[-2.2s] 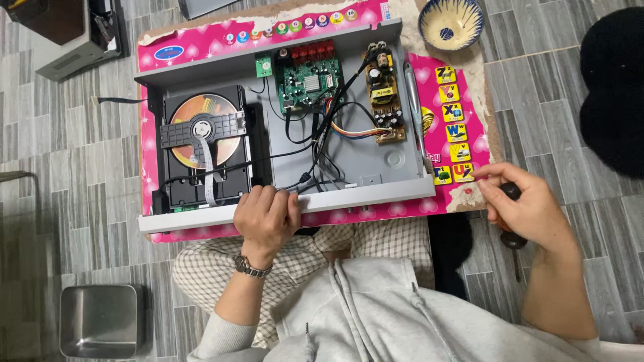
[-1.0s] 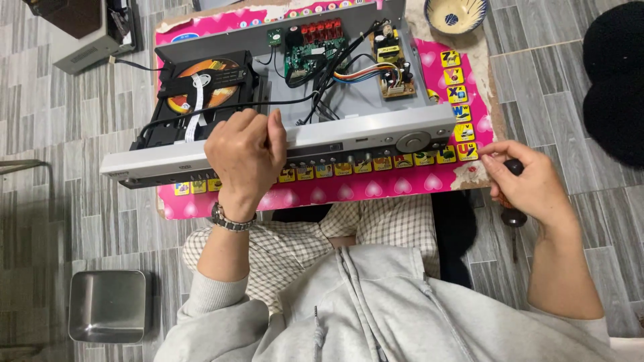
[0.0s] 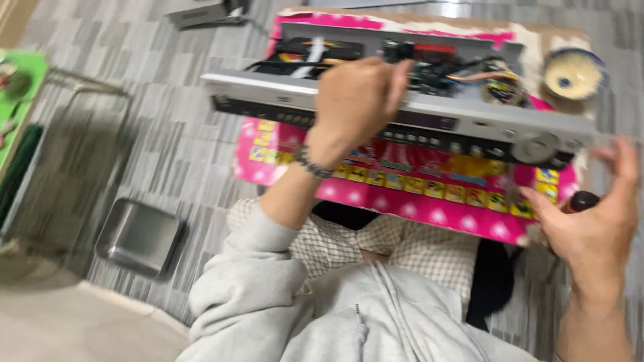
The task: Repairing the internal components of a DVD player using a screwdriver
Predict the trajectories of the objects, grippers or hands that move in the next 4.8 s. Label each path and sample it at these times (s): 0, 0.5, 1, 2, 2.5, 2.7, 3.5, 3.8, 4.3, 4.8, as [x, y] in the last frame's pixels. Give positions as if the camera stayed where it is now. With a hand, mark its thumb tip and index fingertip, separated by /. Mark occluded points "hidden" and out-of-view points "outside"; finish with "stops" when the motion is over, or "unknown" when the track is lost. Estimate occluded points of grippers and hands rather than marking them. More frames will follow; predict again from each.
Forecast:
open silver DVD player: [397, 96] [350, 100] [346, 102] [377, 77] [381, 84] [380, 85] [377, 80] [356, 84] [347, 86] [346, 88]
orange and black handled screwdriver: [576, 209] hidden hidden [556, 140] [551, 153] [572, 177] [594, 232] [583, 228] [532, 226] [521, 227]
left hand: [404, 64]/[379, 96] [396, 76]/[382, 104] [395, 77]/[386, 92] [372, 127]/[392, 70] [344, 143]/[371, 92] [330, 147]/[354, 100] [301, 123]/[317, 87] [293, 123]/[298, 105] [282, 124]/[292, 114] [288, 127]/[295, 114]

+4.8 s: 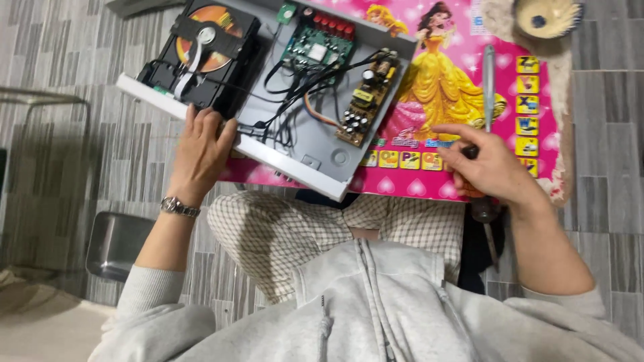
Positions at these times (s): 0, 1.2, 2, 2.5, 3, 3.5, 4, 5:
open silver DVD player: [272, 85] [247, 101] [247, 101] [247, 101] [235, 104] [224, 122] [243, 123] [306, 103]
orange and black handled screwdriver: [482, 201] [454, 212] [361, 200] [455, 139] [411, 89] [373, 46] [381, 60] [450, 170]
left hand: [229, 134]/[231, 119] [234, 225]/[221, 216] [243, 208]/[235, 203] [231, 209]/[223, 208] [256, 189]/[219, 180] [279, 187]/[216, 179] [269, 188]/[211, 172] [235, 156]/[211, 113]
right hand: [443, 154]/[433, 131] [416, 166]/[402, 140] [332, 204]/[332, 174] [424, 82]/[419, 59] [322, 28]/[331, 2] [308, 45]/[310, 25] [320, 63]/[324, 44] [394, 132]/[401, 107]

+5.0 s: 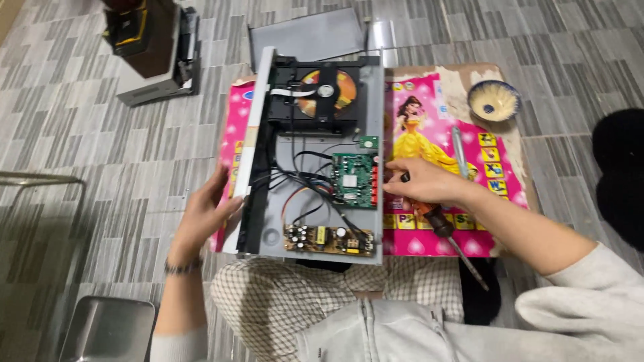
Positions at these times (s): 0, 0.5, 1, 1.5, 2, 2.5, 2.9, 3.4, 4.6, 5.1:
open silver DVD player: [314, 159] [288, 135] [313, 147] [313, 141] [301, 136] [298, 132] [300, 127] [297, 123] [304, 124] [297, 133]
orange and black handled screwdriver: [438, 221] [417, 90] hidden hidden hidden hidden hidden hidden hidden hidden
left hand: [243, 204]/[224, 165] [205, 215]/[201, 207] [189, 164]/[192, 161] [220, 238]/[219, 218] [249, 235]/[235, 219] [247, 230]/[241, 216] [245, 229]/[252, 226] [246, 225]/[251, 226] [241, 227]/[249, 224] [216, 221]/[235, 228]
right hand: [388, 186]/[391, 167] [360, 99]/[357, 102] [387, 150]/[385, 150] [387, 169]/[386, 163] [375, 170]/[378, 164] [374, 171]/[377, 166] [375, 168]/[376, 165] [378, 160]/[378, 159] [383, 161]/[381, 142] [378, 161]/[385, 151]

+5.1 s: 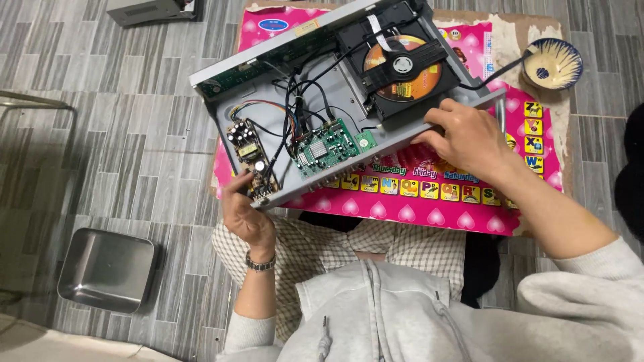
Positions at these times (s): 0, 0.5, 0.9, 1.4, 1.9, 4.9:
open silver DVD player: [340, 103] [336, 124] [353, 116] [339, 112] [343, 115] [353, 72]
orange and black handled screwdriver: hidden [531, 175] [554, 142] [540, 120] [551, 137] outside
left hand: [239, 203]/[255, 208] [161, 161]/[214, 161] [145, 136]/[202, 150] [113, 144]/[172, 132] [125, 141]/[183, 151] [77, 89]/[48, 63]
right hand: [420, 138]/[429, 126] [445, 110]/[448, 108] [457, 78]/[469, 77] [463, 62]/[467, 64] [461, 73]/[469, 76] outside

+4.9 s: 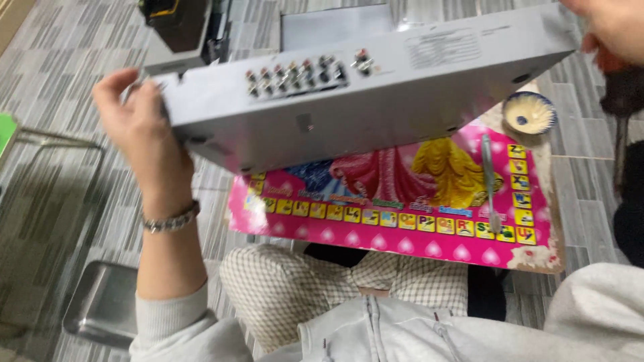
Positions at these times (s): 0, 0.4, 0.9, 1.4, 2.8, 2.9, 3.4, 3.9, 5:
open silver DVD player: [362, 96] [368, 106] [379, 124] [384, 135] [357, 124] [353, 120] [353, 108] [361, 117] [349, 95]
orange and black handled screwdriver: [622, 88] [596, 193] [572, 208] [572, 221] [521, 234] [515, 232] [491, 217] [490, 208] [484, 218]
left hand: [152, 88]/[137, 69] [137, 118]/[120, 99] [150, 147]/[131, 127] [153, 154]/[131, 135] [179, 150]/[200, 150] [186, 146]/[208, 149] [209, 154]/[232, 164] [288, 144]/[292, 133] [328, 168]/[330, 150]
right hand: [586, 1]/[592, 33] [573, 104]/[572, 74] [567, 122]/[562, 125] [573, 144]/[559, 176] [511, 182]/[513, 183] [501, 184]/[501, 184] [470, 172]/[468, 167] [463, 167]/[462, 157] [529, 167]/[523, 171]

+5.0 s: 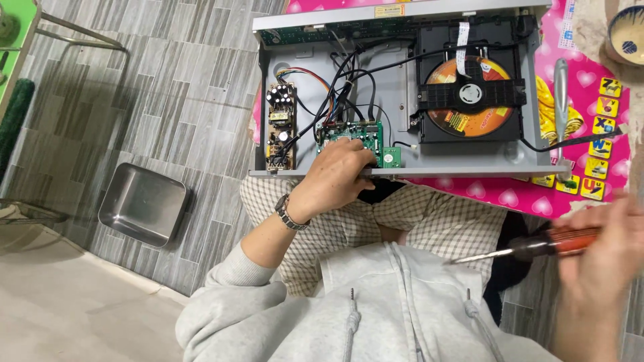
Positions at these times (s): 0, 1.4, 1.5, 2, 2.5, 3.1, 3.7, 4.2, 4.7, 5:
open silver DVD player: [402, 93] [395, 127] [395, 126] [392, 137] stops
orange and black handled screwdriver: [538, 246] [434, 258] [421, 256] [402, 234] [398, 233] [397, 236] [397, 231] [396, 233] stops
left hand: [367, 185]/[372, 165] [371, 171]/[370, 171] [370, 171]/[369, 169] [373, 182]/[376, 174] stops
right hand: [617, 201]/[607, 204] [447, 273]/[439, 257] [432, 270]/[426, 247] [410, 251]/[411, 225] [404, 248]/[404, 223] [387, 250]/[403, 230] [400, 249]/[406, 219] [397, 254]/[405, 222] [393, 254]/[403, 223] [390, 252]/[404, 229]

